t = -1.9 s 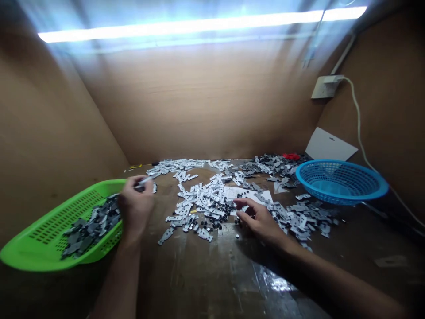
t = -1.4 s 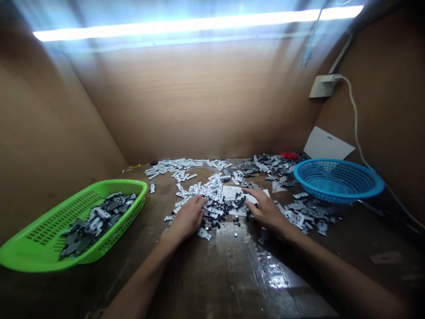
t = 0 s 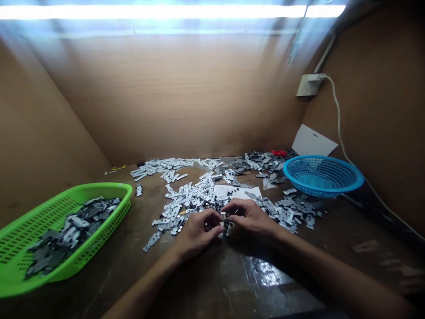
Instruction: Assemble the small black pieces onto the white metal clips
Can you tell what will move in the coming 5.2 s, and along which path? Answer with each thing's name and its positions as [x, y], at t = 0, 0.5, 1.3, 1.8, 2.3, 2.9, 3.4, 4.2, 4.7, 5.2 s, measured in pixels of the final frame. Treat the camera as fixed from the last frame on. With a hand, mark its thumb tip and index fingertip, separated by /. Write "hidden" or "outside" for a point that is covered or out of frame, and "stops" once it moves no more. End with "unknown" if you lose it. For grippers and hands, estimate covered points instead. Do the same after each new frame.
white metal clip: [222, 222] [217, 219] [209, 216] [221, 225] [219, 224] [218, 222] [218, 221] [216, 218] [219, 224] [221, 226]
left hand: [223, 226]/[224, 223] [223, 224]/[220, 224] [207, 209]/[206, 216] [216, 225]/[213, 230] [214, 222]/[213, 227] [213, 221]/[212, 226] [212, 218]/[211, 225] [212, 217]/[210, 224] [216, 223]/[214, 229] [218, 226]/[216, 232]
right hand: [230, 217]/[223, 211] [224, 226]/[222, 194] [231, 219]/[229, 220] [236, 212]/[230, 212] [232, 220]/[221, 207] [230, 222]/[218, 212] [232, 215]/[224, 209] [243, 211]/[239, 213] [237, 208]/[234, 206] [228, 222]/[223, 219]

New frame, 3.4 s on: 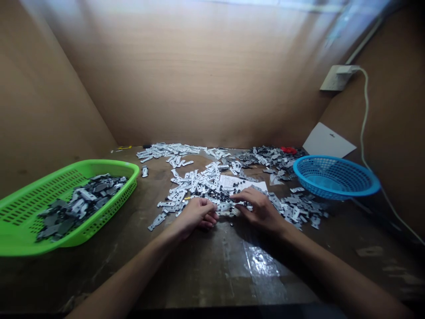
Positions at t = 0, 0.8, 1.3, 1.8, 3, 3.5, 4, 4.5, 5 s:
left hand: [219, 206]/[217, 212] [219, 205]/[216, 211] [223, 211]/[220, 216] [225, 214]/[222, 220] [223, 215]/[223, 221] [224, 214]/[222, 219] [226, 213]/[222, 219] stops
right hand: [240, 205]/[232, 199] [250, 203]/[245, 204] [246, 199]/[243, 197] [236, 212]/[232, 208] [228, 222]/[224, 219] [258, 184]/[254, 181] [251, 196]/[246, 194] [248, 197]/[246, 197] [251, 188]/[248, 187]

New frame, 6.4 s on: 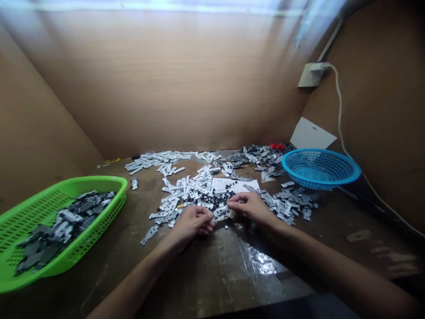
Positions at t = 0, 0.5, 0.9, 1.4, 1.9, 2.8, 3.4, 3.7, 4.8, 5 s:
white metal clip: hidden hidden hidden hidden hidden hidden hidden hidden [205, 208] [217, 216]
left hand: [216, 213]/[213, 221] [216, 211]/[213, 219] [220, 213]/[220, 216] [220, 215]/[221, 219] [221, 214]/[222, 217] [219, 215]/[216, 218] [140, 183]/[146, 178] [200, 203]/[201, 188] [211, 212]/[214, 199] [222, 224]/[225, 210]
right hand: [229, 205]/[229, 205] [229, 204]/[232, 210] [225, 210]/[227, 213] [223, 208]/[223, 214] [223, 213]/[229, 217] [223, 213]/[225, 219] [226, 204]/[222, 194] [227, 205]/[222, 194] [241, 190]/[239, 182] [229, 204]/[224, 201]

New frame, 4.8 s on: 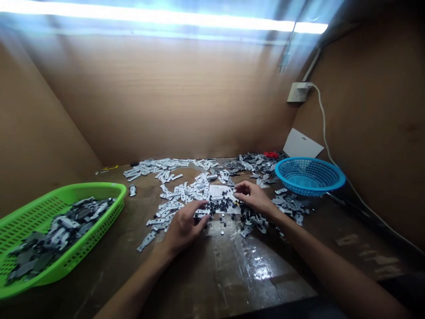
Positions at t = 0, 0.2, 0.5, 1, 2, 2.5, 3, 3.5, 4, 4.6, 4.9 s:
white metal clip: [203, 213] [214, 221] [215, 216] [214, 221] [213, 219] [219, 222] [218, 222] [216, 221] [215, 220] [215, 220] [217, 223]
left hand: [208, 217]/[210, 205] [219, 228]/[221, 215] [211, 219]/[215, 214] [214, 217]/[213, 214] [211, 213]/[209, 220] [216, 222]/[212, 230] [214, 223]/[211, 231] [213, 222]/[210, 230] [211, 221]/[209, 227] [210, 220]/[209, 227] [213, 223]/[209, 229]
right hand: [237, 196]/[234, 189] [225, 209]/[221, 207] [222, 213]/[219, 211] [219, 220]/[220, 221] [228, 207]/[226, 206] [228, 210]/[228, 210] [228, 211]/[225, 211] [225, 219]/[224, 218] [223, 222]/[223, 221] [227, 206]/[224, 206] [224, 212]/[222, 209]

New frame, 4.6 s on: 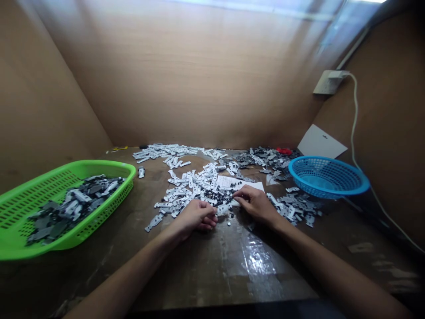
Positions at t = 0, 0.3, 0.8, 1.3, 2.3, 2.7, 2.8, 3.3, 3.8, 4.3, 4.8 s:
right hand: [237, 198]/[233, 198] [232, 203]/[230, 200] [232, 201]/[232, 200] [237, 205]/[238, 201] [237, 202]/[236, 200] [234, 208]/[231, 204] [231, 212]/[228, 209] [225, 221]/[221, 218] [234, 194]/[229, 192] [239, 180]/[235, 176] [244, 192]/[240, 189]

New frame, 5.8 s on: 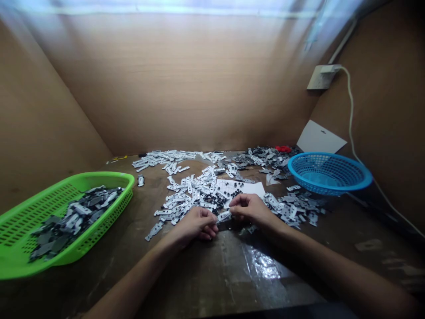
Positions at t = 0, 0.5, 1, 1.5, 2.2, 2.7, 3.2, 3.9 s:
left hand: [222, 219]/[218, 225] [220, 214]/[217, 220] [219, 213]/[216, 219] [222, 216]/[220, 219] [224, 216]/[225, 218] [222, 212]/[223, 213] [222, 213]/[223, 216] [225, 213]/[224, 212]
right hand: [231, 210]/[231, 208] [233, 204]/[230, 203] [232, 205]/[232, 211] [227, 210]/[225, 216] [226, 212]/[225, 217] [224, 218]/[228, 219] [225, 215]/[228, 217] [228, 211]/[233, 215]

